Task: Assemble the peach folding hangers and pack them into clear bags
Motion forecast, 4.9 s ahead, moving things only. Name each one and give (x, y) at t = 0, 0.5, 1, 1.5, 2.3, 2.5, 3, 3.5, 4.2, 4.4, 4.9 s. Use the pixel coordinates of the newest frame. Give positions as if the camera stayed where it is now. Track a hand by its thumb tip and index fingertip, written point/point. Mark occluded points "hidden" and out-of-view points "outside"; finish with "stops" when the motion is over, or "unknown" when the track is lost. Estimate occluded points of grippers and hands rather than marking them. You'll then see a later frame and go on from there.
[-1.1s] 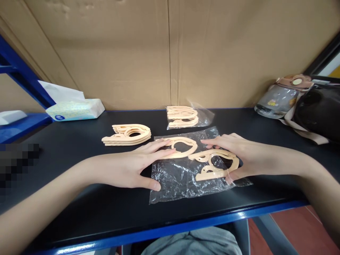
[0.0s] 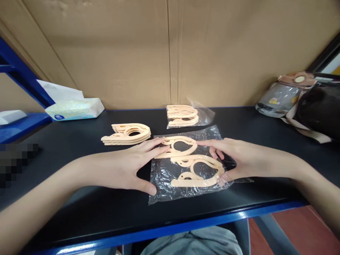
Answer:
peach folding hanger: (198, 171) (188, 173) (181, 175) (180, 174) stops
peach folding hanger: (127, 131) (127, 131) (127, 131) (127, 131) (127, 131) (126, 131) (151, 127) (187, 145) (189, 140) (187, 141) (196, 151)
left hand: (154, 189)/(169, 146) (154, 190)/(169, 147) (156, 196)/(168, 147) (158, 193)/(168, 146) (130, 142)/(133, 119) (128, 141)/(130, 124) (155, 142)/(149, 116) (184, 164)/(183, 128) (174, 155)/(175, 123) (174, 155)/(173, 126) (184, 166)/(182, 136)
right hand: (217, 182)/(195, 142) (215, 171)/(196, 140) (209, 174)/(192, 141) (206, 173)/(191, 142) (212, 141)/(207, 128) (211, 143)/(204, 129) (208, 139)/(203, 132) (208, 147)/(212, 154) (210, 142)/(209, 149) (207, 151)/(201, 128) (203, 170)/(193, 139)

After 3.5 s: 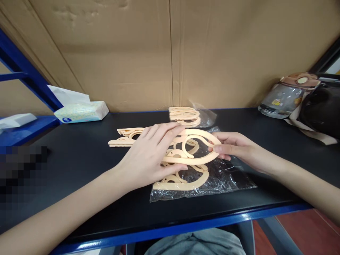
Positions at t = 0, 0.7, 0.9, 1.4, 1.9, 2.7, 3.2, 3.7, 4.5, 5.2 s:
peach folding hanger: (190, 147) (192, 142) (190, 143) (198, 152) (231, 128) (236, 132) (237, 149) (212, 154) (193, 150) (185, 151)
clear plastic bag: (198, 168) (198, 168) (198, 168) (198, 168) (198, 168) (198, 168) (198, 166) (203, 173) stops
left hand: (187, 165)/(185, 130) (177, 156)/(177, 125) (177, 156)/(176, 128) (187, 167)/(185, 138) (159, 135)/(166, 128) (154, 142)/(166, 140) (155, 142)/(167, 140) (159, 145)/(172, 144) (162, 143)/(170, 144) (165, 142)/(169, 145)
right hand: (210, 149)/(214, 155) (212, 144)/(211, 150) (209, 153)/(204, 130) (205, 171)/(195, 140) (230, 137)/(229, 120) (238, 140)/(240, 128) (241, 156)/(242, 142) (220, 168)/(223, 152) (213, 158)/(218, 146) (203, 158)/(216, 150)

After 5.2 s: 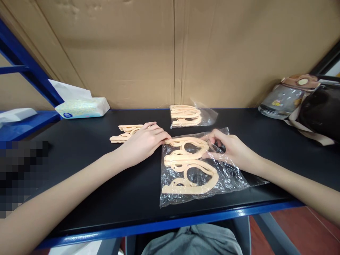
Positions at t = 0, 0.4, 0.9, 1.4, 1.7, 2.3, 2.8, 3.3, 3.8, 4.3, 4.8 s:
peach folding hanger: (127, 132) (127, 132) (127, 132) (127, 132) (127, 132) (133, 131) (139, 127) (188, 154) (192, 150) (191, 150) (191, 145)
left hand: (166, 139)/(170, 142) (165, 140)/(172, 138) (166, 138)/(171, 139) (169, 142)/(171, 139) (170, 149)/(169, 144) (136, 141)/(136, 122) (144, 135)/(142, 119) (188, 169)/(190, 138) (187, 174)/(188, 128) (184, 174)/(189, 122) (182, 160)/(182, 128)
right hand: (203, 155)/(216, 147) (202, 153)/(215, 148) (201, 155)/(214, 148) (201, 153)/(211, 147) (201, 154)/(211, 148) (211, 144)/(215, 143) (214, 137)/(217, 139) (207, 151)/(212, 156) (209, 153)/(213, 159) (211, 155)/(214, 160) (210, 155)/(204, 136)

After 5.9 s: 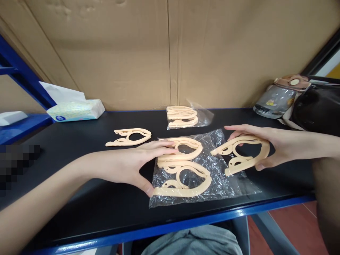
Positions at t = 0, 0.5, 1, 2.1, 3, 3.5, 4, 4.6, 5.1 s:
peach folding hanger: (243, 154) (216, 163) (209, 167) (189, 173) (186, 173) stops
peach folding hanger: (130, 137) (130, 137) (130, 137) (130, 137) (130, 137) (130, 137) (130, 137) (140, 124) (187, 147)
clear plastic bag: (198, 170) (199, 164) (198, 163) (198, 163) (198, 163) (196, 162) (197, 163) (197, 167) (197, 167)
left hand: (157, 194)/(179, 151) (162, 191)/(180, 148) (163, 189)/(180, 147) (164, 187)/(181, 147) (156, 158)/(177, 142) (156, 144)/(164, 126) (128, 147)/(129, 125) (144, 132)/(138, 113) (182, 163)/(178, 131)
right hand: (253, 166)/(226, 129) (228, 177)/(203, 136) (230, 173)/(204, 137) (218, 172)/(198, 140) (216, 171)/(197, 144) (212, 169)/(195, 146) (215, 159)/(199, 137) (216, 141)/(209, 125) (214, 148)/(206, 142)

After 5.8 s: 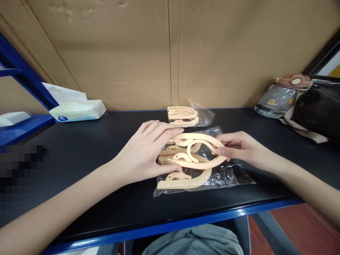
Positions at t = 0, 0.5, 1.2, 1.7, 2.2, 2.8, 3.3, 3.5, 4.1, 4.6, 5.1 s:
peach folding hanger: (195, 150) (195, 146) (201, 151) (233, 132) (225, 152) (202, 153) (188, 154) (188, 154) (183, 155) stops
left hand: (182, 166)/(182, 132) (179, 159)/(179, 130) (188, 167)/(186, 134) (172, 143)/(172, 119) (163, 144)/(175, 135) (165, 142)/(164, 136) (163, 141)/(167, 138) (158, 146)/(168, 140) (176, 168)/(172, 138) (176, 167)/(176, 143) (177, 171)/(185, 145)
right hand: (213, 152)/(215, 159) (213, 153)/(207, 135) (207, 174)/(201, 130) (236, 145)/(228, 116) (235, 166)/(217, 137) (225, 163)/(209, 130) (210, 162)/(200, 131) (213, 156)/(204, 129) (209, 157)/(201, 134) (207, 157)/(201, 136) (216, 138)/(215, 125)

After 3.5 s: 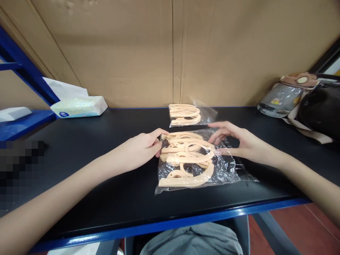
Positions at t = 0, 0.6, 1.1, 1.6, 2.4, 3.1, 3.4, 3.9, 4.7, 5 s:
peach folding hanger: (190, 152) (185, 153) (183, 152) (185, 152) hidden hidden hidden (200, 148) stops
clear plastic bag: (199, 159) (199, 160) (198, 159) (200, 160) (217, 160) (223, 160) (223, 161) (215, 156) (205, 153) (204, 153)
left hand: (160, 144)/(170, 138) (178, 166)/(174, 135) (178, 165)/(178, 141) (179, 168)/(187, 143) (212, 175)/(219, 151) (226, 172)/(228, 152) (226, 173)/(230, 157) (235, 192)/(233, 176) (228, 186)/(228, 182) (235, 195)/(226, 184)
right hand: (215, 154)/(206, 127) (211, 155)/(204, 132) (209, 155)/(203, 134) (219, 136)/(217, 123) (223, 131)/(216, 117) (227, 136)/(220, 123) (224, 139)/(217, 125) (231, 125)/(220, 112) (216, 134)/(204, 127) (211, 136)/(203, 128)

